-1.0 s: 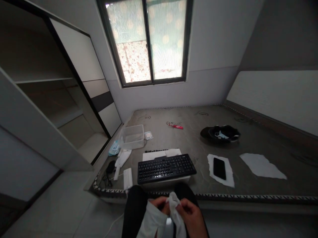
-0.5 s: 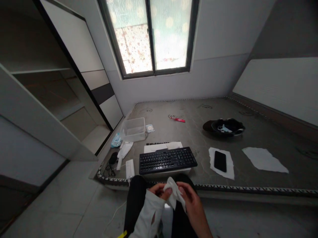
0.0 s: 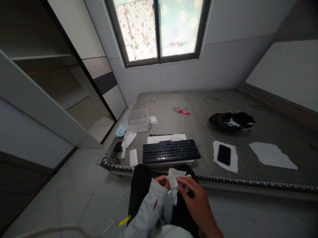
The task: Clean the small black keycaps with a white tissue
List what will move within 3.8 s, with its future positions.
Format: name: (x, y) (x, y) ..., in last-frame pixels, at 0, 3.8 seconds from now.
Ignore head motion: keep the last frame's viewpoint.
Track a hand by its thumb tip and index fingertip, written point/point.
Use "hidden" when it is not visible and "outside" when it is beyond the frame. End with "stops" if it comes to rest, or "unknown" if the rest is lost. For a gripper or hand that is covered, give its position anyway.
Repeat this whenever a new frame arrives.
white tissue: (175, 182) (160, 179)
left hand: (174, 181)/(175, 181) (157, 173)/(158, 180)
right hand: (178, 185)/(174, 179) (172, 147)/(173, 148)

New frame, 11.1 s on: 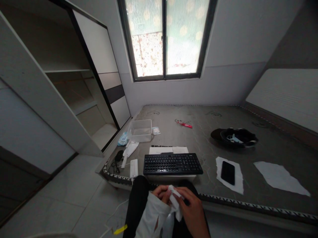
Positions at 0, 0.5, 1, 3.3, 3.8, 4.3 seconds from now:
white tissue: (175, 200) (179, 206) (175, 206) hidden hidden hidden
small black keycap: hidden hidden hidden (171, 185) (180, 168) (176, 162)
left hand: (170, 190)/(171, 190) (177, 198)/(172, 194) unknown
right hand: (174, 193)/(171, 191) (175, 193)/(174, 198) (173, 194)/(173, 199) (170, 187)/(172, 184) (179, 168)/(179, 167) (175, 161)/(177, 162)

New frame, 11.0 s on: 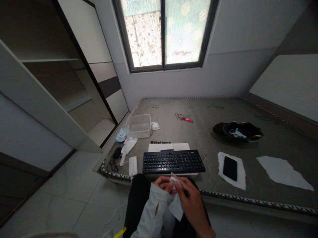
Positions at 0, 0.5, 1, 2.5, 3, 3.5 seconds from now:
white tissue: (175, 198) (179, 197) (181, 200) (180, 208) (180, 206) (175, 194)
left hand: (174, 181)/(171, 182) (176, 183)/(175, 183) (178, 187)/(176, 180) (177, 196)/(178, 193) (177, 191)/(177, 185) (168, 181)/(168, 179)
right hand: (175, 184)/(171, 177) (177, 183)/(174, 180) (178, 182)/(176, 185) (177, 188)/(172, 189) (176, 187)/(177, 192) (184, 185)/(181, 181)

